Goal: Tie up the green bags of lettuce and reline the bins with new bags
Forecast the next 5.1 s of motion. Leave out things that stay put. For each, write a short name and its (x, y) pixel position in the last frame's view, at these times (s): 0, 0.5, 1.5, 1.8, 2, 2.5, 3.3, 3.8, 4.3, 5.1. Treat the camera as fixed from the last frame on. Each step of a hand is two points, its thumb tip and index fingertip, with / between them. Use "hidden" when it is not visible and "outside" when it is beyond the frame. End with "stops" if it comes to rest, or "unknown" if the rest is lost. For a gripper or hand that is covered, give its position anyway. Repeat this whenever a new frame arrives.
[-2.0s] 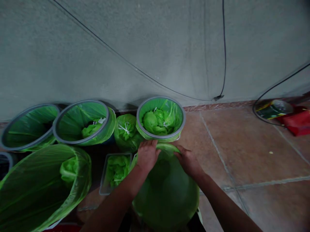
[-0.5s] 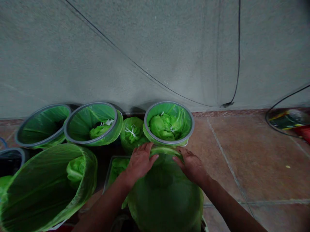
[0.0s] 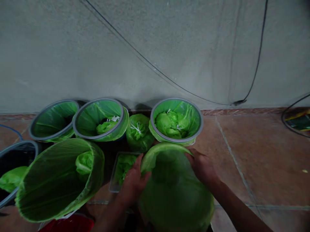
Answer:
small white bin with green liner: (174, 188) (169, 191) (170, 190) (172, 190) (173, 190) (172, 189) (167, 187) (167, 187) (168, 188) (167, 190)
left hand: (147, 171)/(142, 154) (162, 152)/(162, 146) (159, 160)/(159, 140) (155, 150)/(153, 140) (162, 147)/(164, 145) (160, 153)/(160, 150) (151, 138)/(153, 143) (165, 148)/(165, 149) (158, 151)/(164, 147) (158, 151)/(163, 149)
right hand: (186, 154)/(186, 154) (193, 161)/(191, 157) (190, 163)/(189, 164) (196, 171)/(200, 164) (188, 154)/(184, 149) unknown

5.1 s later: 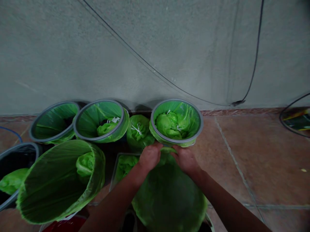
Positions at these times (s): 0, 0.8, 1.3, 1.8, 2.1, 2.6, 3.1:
small white bin with green liner: (169, 191) (170, 188) (170, 185) stops
left hand: (159, 151)/(164, 149) (154, 133)/(156, 140) (163, 149)/(162, 145) (158, 151)/(159, 142) (163, 151)/(158, 136) (162, 138)/(160, 146) (163, 148)/(161, 147)
right hand: (174, 153)/(172, 151) (197, 151)/(193, 150) (184, 152)/(180, 146) (183, 157)/(179, 147) (187, 151)/(183, 146) (190, 144)/(187, 148) (181, 155)/(181, 148)

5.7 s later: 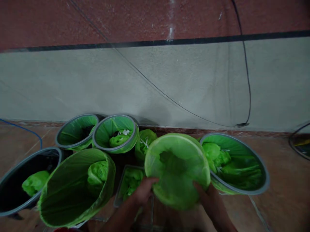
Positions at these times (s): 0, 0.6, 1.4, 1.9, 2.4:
small white bin with green liner: (177, 170) (168, 136) (171, 138) stops
grey bin rim ring: (234, 164) (234, 164) (232, 161) (214, 214) (192, 214)
blue bin: (230, 169) (230, 169) (224, 169) (212, 225) outside
green drawstring bag of lettuce: (224, 162) (224, 162) (223, 161) (206, 208) (188, 212)
right hand: (195, 181)/(197, 175) (175, 147)/(176, 150) (236, 185)/(234, 188) outside (218, 213)/(222, 208)

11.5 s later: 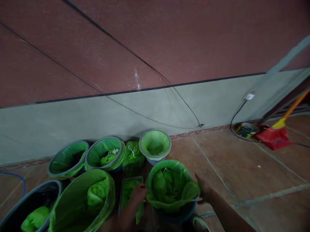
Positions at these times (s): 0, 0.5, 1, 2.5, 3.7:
green drawstring bag of lettuce: hidden (171, 180) (171, 183) (176, 187) (172, 182)

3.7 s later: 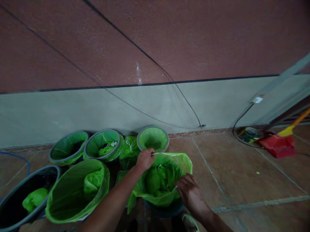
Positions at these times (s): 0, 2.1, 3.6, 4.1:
green drawstring bag of lettuce: (162, 179) (162, 188) (163, 199) (164, 186)
left hand: (153, 156)/(155, 156) (146, 152)/(148, 143) (159, 156)/(159, 164) (166, 178)/(166, 185)
right hand: (178, 186)/(174, 189) (158, 157)/(156, 156) (152, 169)/(151, 172) (170, 162)/(170, 169)

